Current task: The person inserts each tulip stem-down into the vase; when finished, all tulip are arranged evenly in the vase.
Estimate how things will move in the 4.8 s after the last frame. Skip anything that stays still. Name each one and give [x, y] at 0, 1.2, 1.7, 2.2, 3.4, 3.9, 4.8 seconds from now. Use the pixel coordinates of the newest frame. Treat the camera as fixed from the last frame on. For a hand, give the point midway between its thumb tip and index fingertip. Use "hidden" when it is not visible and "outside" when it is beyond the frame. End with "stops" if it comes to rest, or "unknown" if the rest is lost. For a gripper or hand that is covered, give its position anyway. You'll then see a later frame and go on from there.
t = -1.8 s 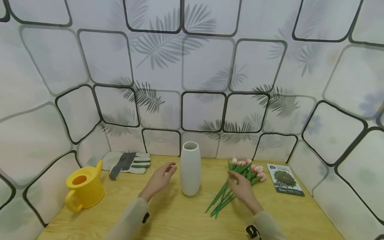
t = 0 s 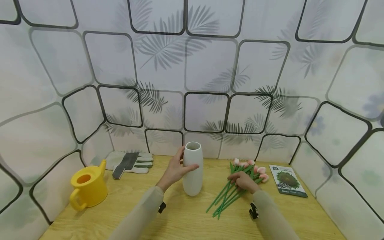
pink tulip: [227, 185] [233, 173] [235, 163] [242, 151] [239, 128] [232, 123] [206, 123]
right hand: [234, 180] [237, 166] [237, 157] [242, 147] [237, 127] [228, 123] [200, 132]

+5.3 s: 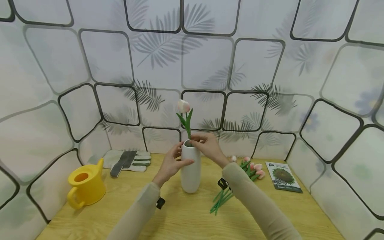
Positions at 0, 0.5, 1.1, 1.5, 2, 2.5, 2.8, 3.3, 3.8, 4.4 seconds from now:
pink tulip: [187, 125] [182, 135] stops
right hand: [189, 139] [189, 140] [194, 138] [204, 144] [218, 155] [228, 161] [232, 164] [236, 171] [237, 173] [234, 174]

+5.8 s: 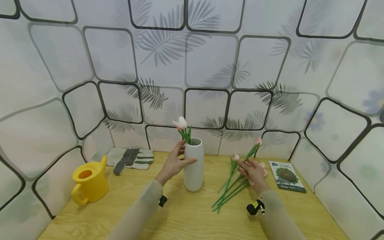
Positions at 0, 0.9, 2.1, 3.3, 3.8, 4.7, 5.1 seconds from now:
pink tulip: [241, 165] [244, 145] [240, 121] [217, 117] [205, 118] [191, 131] [192, 132]
right hand: [243, 161] [244, 142] [242, 117] [213, 119] [202, 127] [196, 133] [198, 134]

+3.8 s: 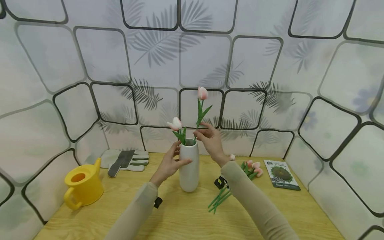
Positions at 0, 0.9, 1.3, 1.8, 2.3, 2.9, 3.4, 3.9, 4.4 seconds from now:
pink tulip: [200, 118] [186, 132] stops
right hand: [197, 127] [191, 134] [193, 134] [199, 138] [211, 147] [224, 160] [228, 169] [228, 173] [229, 174]

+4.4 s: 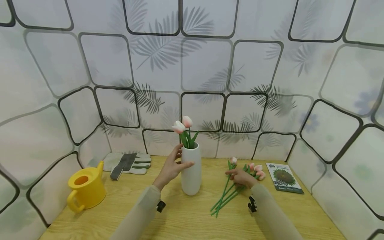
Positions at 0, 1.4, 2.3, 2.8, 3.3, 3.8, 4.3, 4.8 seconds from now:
pink tulip: [227, 183] [229, 173] [230, 151] [238, 135] [236, 124] [225, 117] [217, 119] [214, 120]
right hand: [231, 177] [233, 164] [233, 145] [241, 130] [239, 118] [225, 113] [213, 120] [210, 123]

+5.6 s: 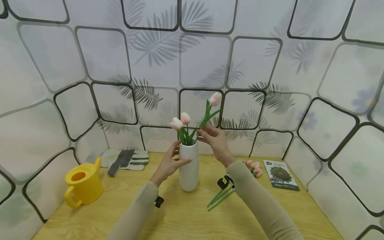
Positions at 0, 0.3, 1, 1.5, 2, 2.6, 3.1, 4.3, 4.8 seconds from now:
pink tulip: [204, 123] [201, 122] [191, 127] [186, 132] [187, 135] stops
right hand: [199, 129] [197, 131] [189, 137] [186, 140] [189, 138] [187, 139] [190, 138] [223, 156] [235, 171]

